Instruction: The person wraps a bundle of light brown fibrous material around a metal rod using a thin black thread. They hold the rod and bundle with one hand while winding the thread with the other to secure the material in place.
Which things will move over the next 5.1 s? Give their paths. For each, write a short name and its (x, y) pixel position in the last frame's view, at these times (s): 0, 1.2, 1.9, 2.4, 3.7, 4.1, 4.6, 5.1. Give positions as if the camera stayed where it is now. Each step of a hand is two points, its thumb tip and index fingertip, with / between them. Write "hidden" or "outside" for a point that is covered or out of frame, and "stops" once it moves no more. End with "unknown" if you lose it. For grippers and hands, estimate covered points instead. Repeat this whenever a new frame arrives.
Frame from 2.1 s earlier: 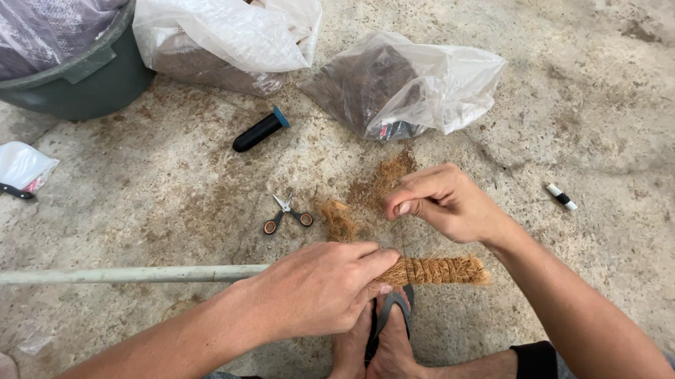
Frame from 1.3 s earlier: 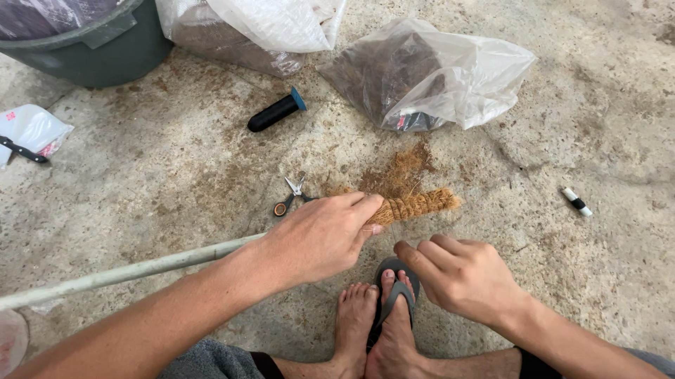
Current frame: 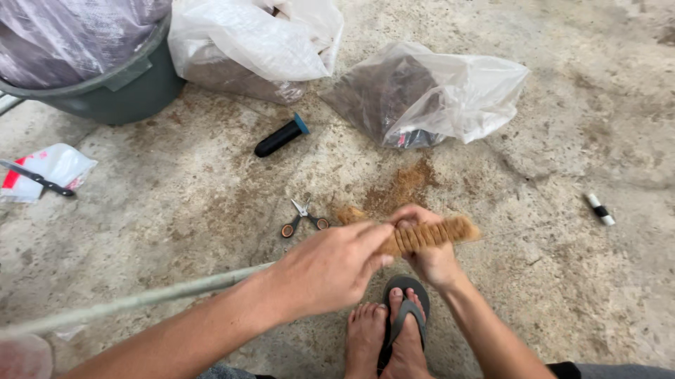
metal rod wrapped with brown fiber: (404, 239) (386, 201) (377, 207) (382, 222) (381, 184) (389, 174) (383, 169) (383, 170)
left hand: (387, 261)/(383, 249) (377, 239)/(366, 198) (365, 225)/(367, 207) (360, 238)/(363, 215) (376, 205)/(379, 201) (373, 187)/(377, 175) (360, 195)/(361, 175) (374, 196)/(369, 167)
right hand: (397, 226)/(386, 223) (382, 218)/(381, 220) (392, 236)/(387, 228) (413, 285)/(398, 259) (391, 201)/(390, 202) (381, 192)/(387, 192) (378, 186)/(385, 191) (376, 187)/(382, 191)

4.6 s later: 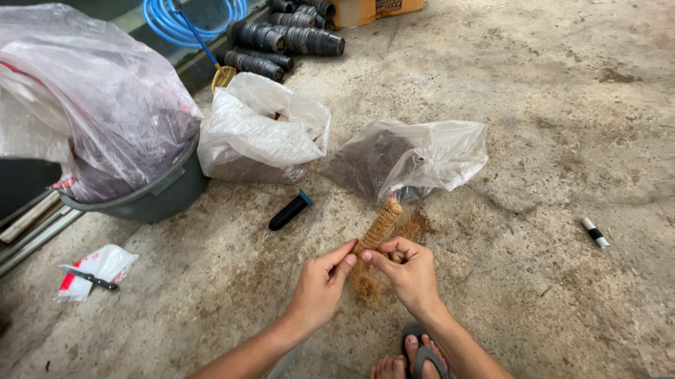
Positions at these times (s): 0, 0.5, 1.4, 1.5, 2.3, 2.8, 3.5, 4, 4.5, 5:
metal rod wrapped with brown fiber: (370, 238) (369, 239) (368, 267) (374, 271) (407, 322) (393, 327) (245, 155) (364, 265) (416, 292) (411, 327)
small white spool of black thread: (594, 233) (594, 233) (594, 233) (594, 233) (594, 233) (594, 233) (539, 230) (508, 351) (488, 309) (488, 309)
left hand: (353, 263)/(353, 245) (361, 262)/(356, 238) (361, 282)/(359, 259) (364, 288)/(362, 263) (383, 338)/(391, 307) (359, 341)/(373, 314) (384, 378)/(378, 374) (358, 276)/(361, 264) (407, 294)/(409, 279) (396, 344)/(395, 321)
right hand: (369, 253)/(376, 257) (367, 254)/(373, 256) (413, 339)/(397, 315) (416, 347)/(396, 319) (412, 295)/(403, 292) (393, 288)/(384, 288) (541, 231)/(546, 231) (511, 362)/(521, 350) (429, 276)/(413, 282) (401, 317)/(400, 310)

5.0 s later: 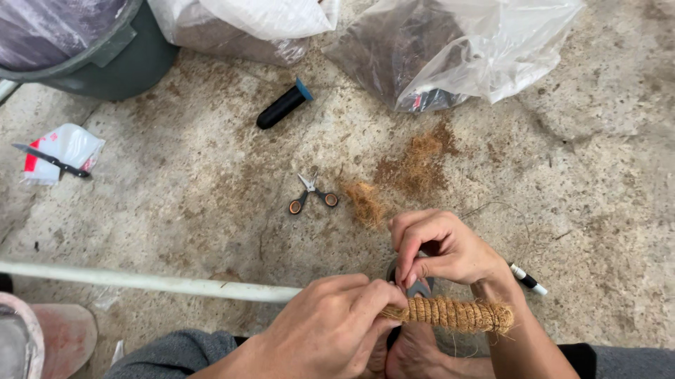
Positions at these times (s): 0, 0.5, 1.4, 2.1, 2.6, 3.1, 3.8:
metal rod wrapped with brown fiber: (416, 310) (388, 244) (386, 230) (378, 222) (372, 221) (365, 211) (373, 228)
left hand: (391, 324)/(395, 302) (368, 274)/(353, 257) (348, 265)/(355, 243) (353, 257)/(346, 237) (341, 246)/(342, 229) (351, 240)/(340, 220) (357, 251)/(358, 229)
right hand: (404, 284)/(404, 274) (411, 256)/(398, 227) (394, 243)/(394, 222) (385, 238)/(388, 231) (378, 236)/(391, 238) (369, 227)/(379, 230) (418, 287)/(405, 263)

